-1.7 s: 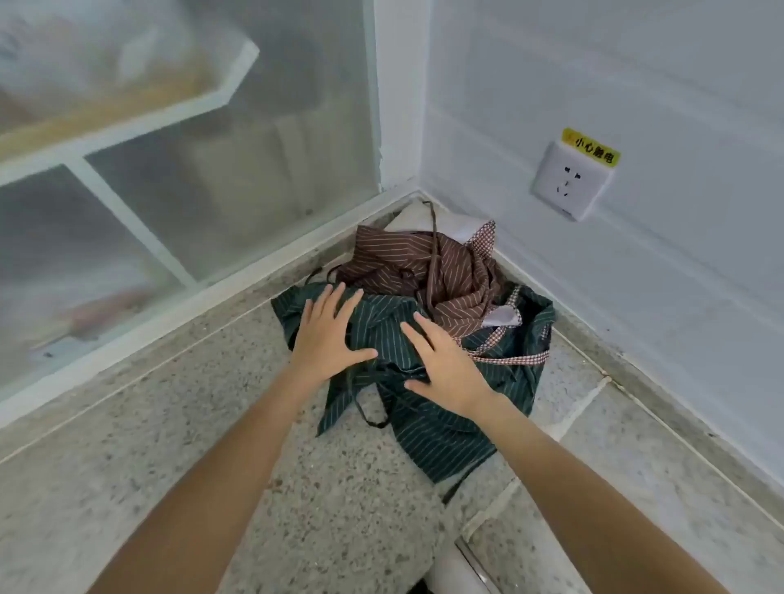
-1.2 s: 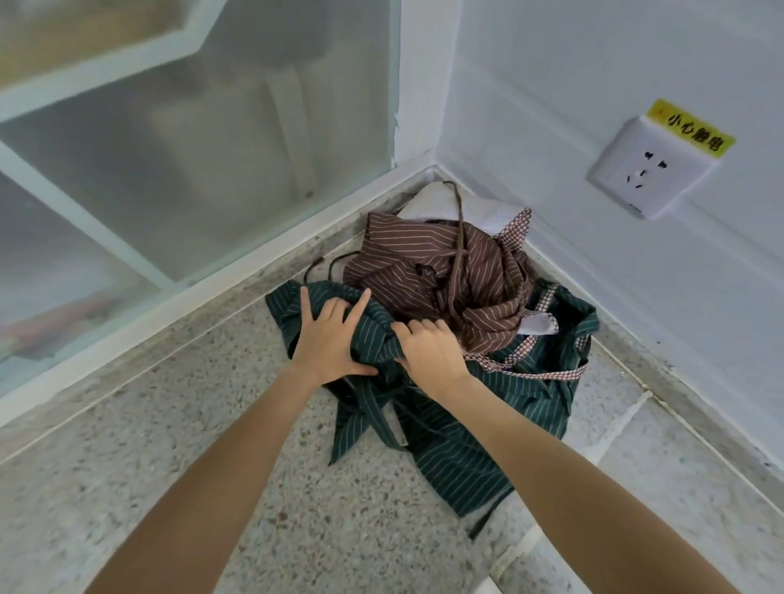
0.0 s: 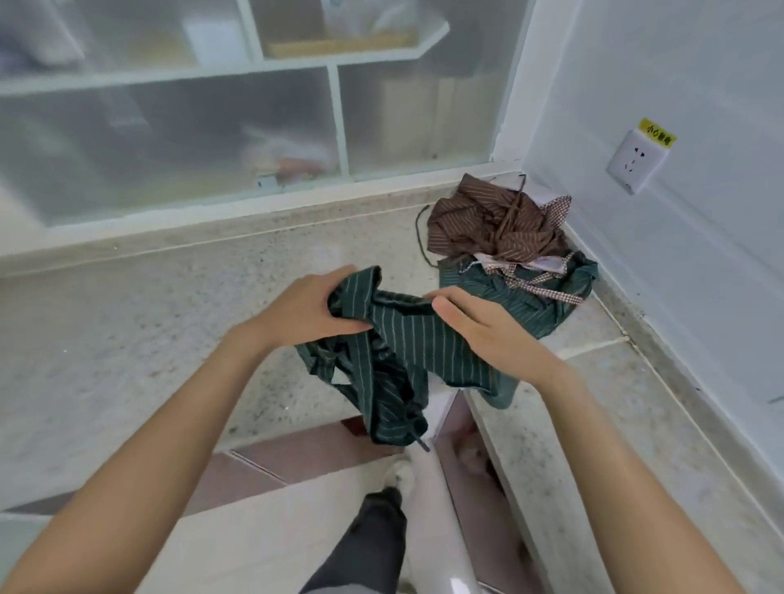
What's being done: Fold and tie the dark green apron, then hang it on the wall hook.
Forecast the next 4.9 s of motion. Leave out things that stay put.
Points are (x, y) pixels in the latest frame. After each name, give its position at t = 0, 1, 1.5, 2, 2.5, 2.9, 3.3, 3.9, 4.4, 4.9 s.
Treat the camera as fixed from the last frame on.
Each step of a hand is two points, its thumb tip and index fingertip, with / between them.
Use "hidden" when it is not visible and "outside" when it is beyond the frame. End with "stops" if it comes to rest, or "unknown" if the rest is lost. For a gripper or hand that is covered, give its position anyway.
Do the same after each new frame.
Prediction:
dark green striped apron: (392, 349) outside outside outside outside outside outside outside (57, 557) (64, 359)
left hand: (376, 323)/(379, 287) outside/(143, 563) (9, 588)/(34, 574) outside outside (154, 585)/(177, 526) (158, 568)/(174, 524) (50, 574)/(68, 554) outside outside
right hand: (434, 304)/(422, 303) (134, 577)/outside outside (183, 583)/(206, 575) (65, 592)/(87, 565) outside (199, 573)/(194, 543) (252, 444)/(264, 442) (206, 378)/(195, 372) (163, 212)/(168, 212)

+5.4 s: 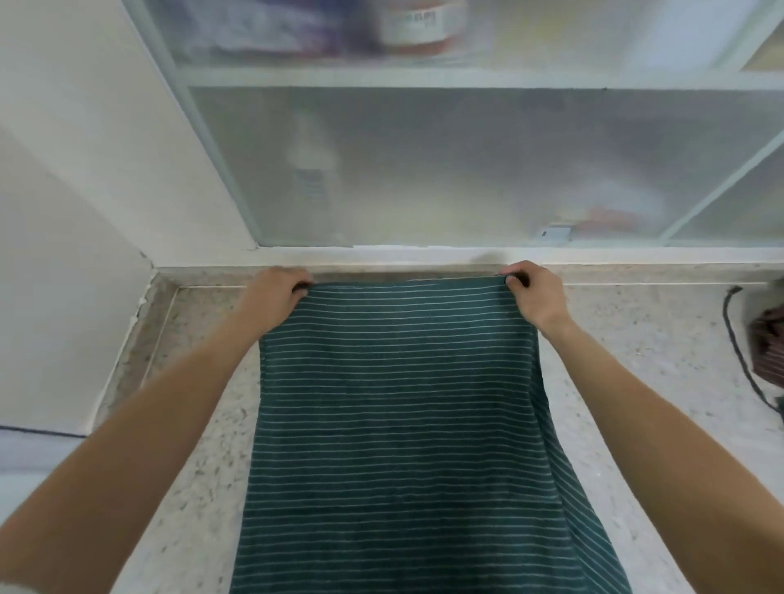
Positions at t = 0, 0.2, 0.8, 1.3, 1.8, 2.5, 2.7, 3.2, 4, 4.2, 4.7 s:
dark green striped apron: (404, 453) (396, 436) (385, 440) (390, 453) (408, 444) (418, 431) (425, 431) (500, 427) (456, 442) (447, 443) (445, 498)
left hand: (304, 289)/(310, 283) (310, 288)/(318, 284) (340, 332)/(329, 300) (432, 353)/(439, 343) (553, 429)/(555, 418) (576, 459)/(579, 432) (608, 488)/(618, 476) (650, 366)/(649, 355) (594, 458)/(602, 421) (561, 491)/(569, 468) outside
right hand: (511, 276)/(503, 271) (491, 279)/(486, 277) (446, 326)/(460, 302) (559, 414)/(562, 403) (634, 483)/(638, 486) (645, 523)/(646, 488) (629, 545)/(648, 521) (759, 516)/(773, 470) (669, 562)/(680, 525) outside outside

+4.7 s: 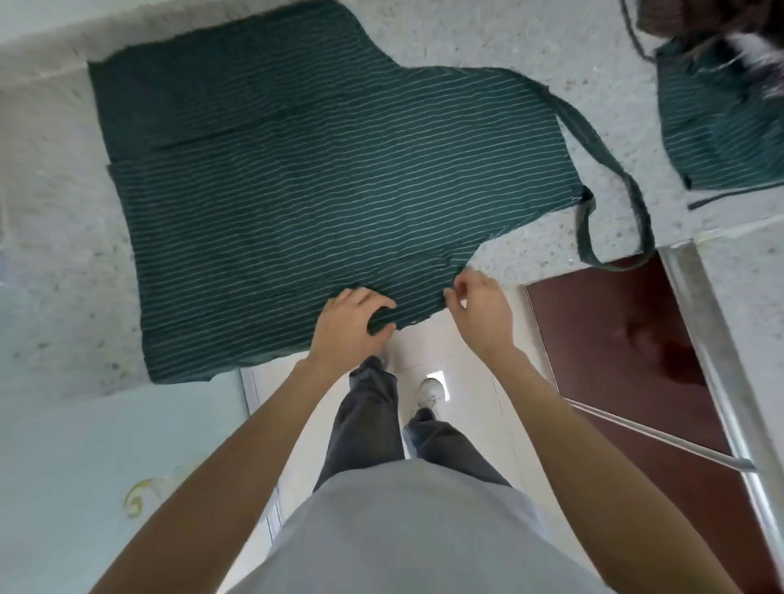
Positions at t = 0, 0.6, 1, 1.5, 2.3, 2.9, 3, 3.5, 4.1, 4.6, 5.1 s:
dark green striped apron: (318, 202) (306, 199) (301, 200) (306, 214) (292, 197) (242, 96) (250, 104) (286, 138) (260, 119) (258, 125) (248, 118)
left hand: (394, 323)/(392, 304) (386, 329)/(384, 292) (377, 305)/(374, 303) (271, 370)/(286, 341) (119, 328)/(128, 317) outside/(5, 32) (36, 33)/(43, 43) (118, 86)/(118, 87) (129, 181)/(107, 180) (136, 253)/(134, 258) (114, 241)/(109, 222)
right hand: (450, 287)/(457, 289) (445, 236)/(436, 232) (401, 311)/(419, 279) (446, 291)/(441, 291) (435, 205)/(426, 204) outside outside (326, 4)/(338, 9) (257, 149)/(256, 129) (242, 230)/(227, 206) (244, 231)/(230, 207)

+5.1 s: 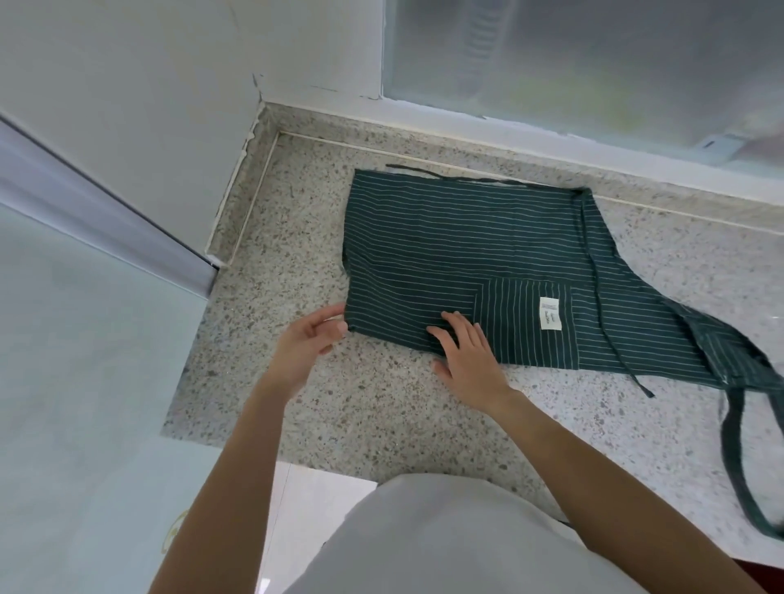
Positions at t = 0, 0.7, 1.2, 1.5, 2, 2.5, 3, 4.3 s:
dark green striped apron: (508, 279) (526, 287) (536, 291) (562, 292) (601, 292) (599, 294) (601, 296) (553, 305)
left hand: (346, 328)/(348, 308) (452, 325)/(468, 314) (635, 353)/(635, 326) (614, 361)/(625, 330) (689, 331)/(683, 302) (692, 382)/(696, 329) (627, 323)/(608, 288) (503, 391)/(495, 350)
right hand: (436, 353)/(432, 323) (540, 360)/(541, 338) (715, 392)/(733, 367) (749, 360)/(750, 338) (729, 356)/(749, 338) (759, 337)/(754, 333) (760, 361)/(760, 334) (575, 389)/(565, 364)

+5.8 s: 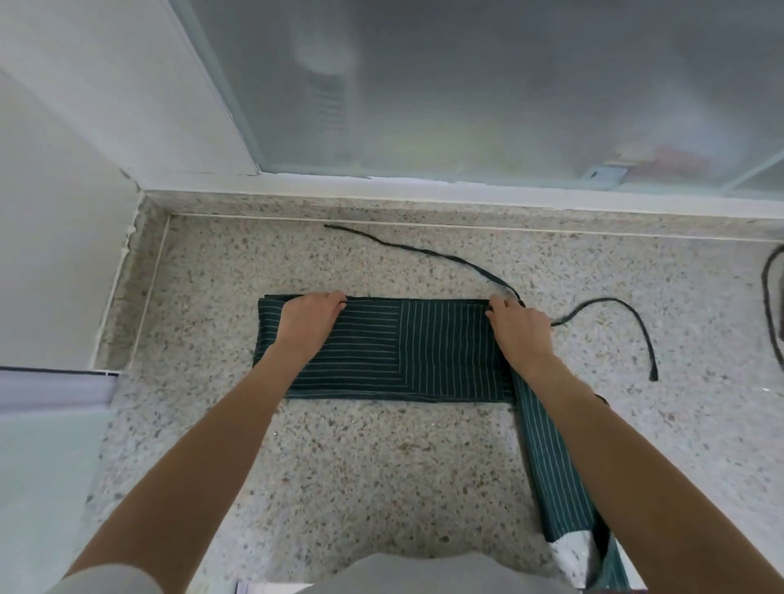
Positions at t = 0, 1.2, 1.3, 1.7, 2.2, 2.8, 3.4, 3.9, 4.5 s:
dark green striped apron: (429, 355) (407, 369) (406, 372) (396, 379) (405, 381) (403, 382) (416, 386) (457, 400) (482, 421)
left hand: (342, 299)/(341, 296) (435, 386)/(429, 340) (419, 392)/(415, 345) (408, 386)/(394, 352) (466, 417)/(451, 346) (464, 406)/(448, 350) (284, 415)/(278, 417) (258, 421)/(220, 392) (360, 401)/(348, 382)
right hand: (497, 324)/(506, 318) (569, 444)/(575, 439) (593, 418)/(597, 415) (592, 365)/(617, 356) (629, 380)/(634, 394) (637, 388)/(645, 400) (386, 430)/(381, 398) (437, 448)/(415, 416) (441, 467)/(418, 447)

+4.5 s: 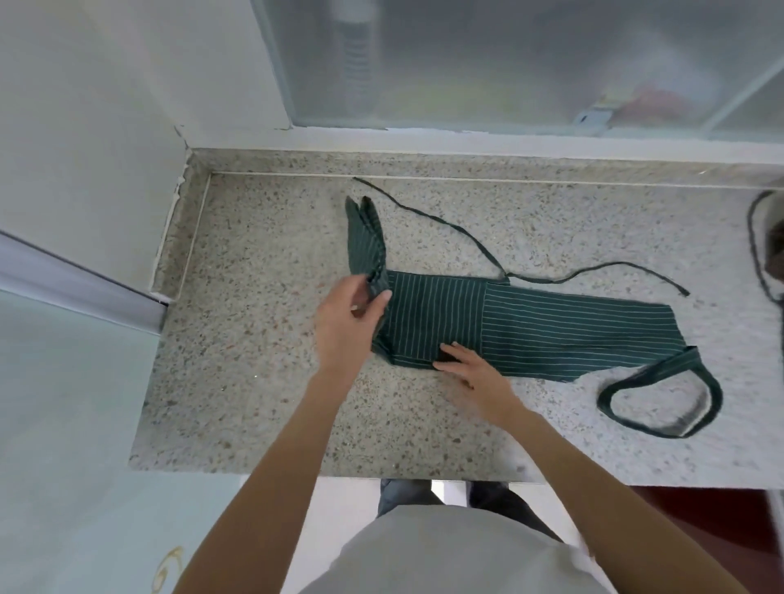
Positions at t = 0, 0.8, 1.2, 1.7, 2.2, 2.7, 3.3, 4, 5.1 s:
dark green striped apron: (490, 321) (550, 331) (544, 322) (564, 325) (570, 338) (568, 334) (565, 301) (583, 287) (568, 287)
left hand: (385, 291)/(375, 278) (483, 366)/(448, 319) (464, 353)/(433, 320) (452, 347)/(474, 319) (452, 361)/(477, 336) (501, 314)/(509, 293) (509, 345)/(515, 340) (571, 240)/(567, 233) (548, 342)/(546, 280)
right hand: (455, 377)/(433, 362) (572, 337)/(581, 318) (554, 326)/(563, 299) (647, 350)/(652, 325) (669, 372)/(676, 342) (579, 362)/(589, 342) (595, 329)/(582, 295) (620, 299)/(619, 306) (591, 357)/(597, 320)

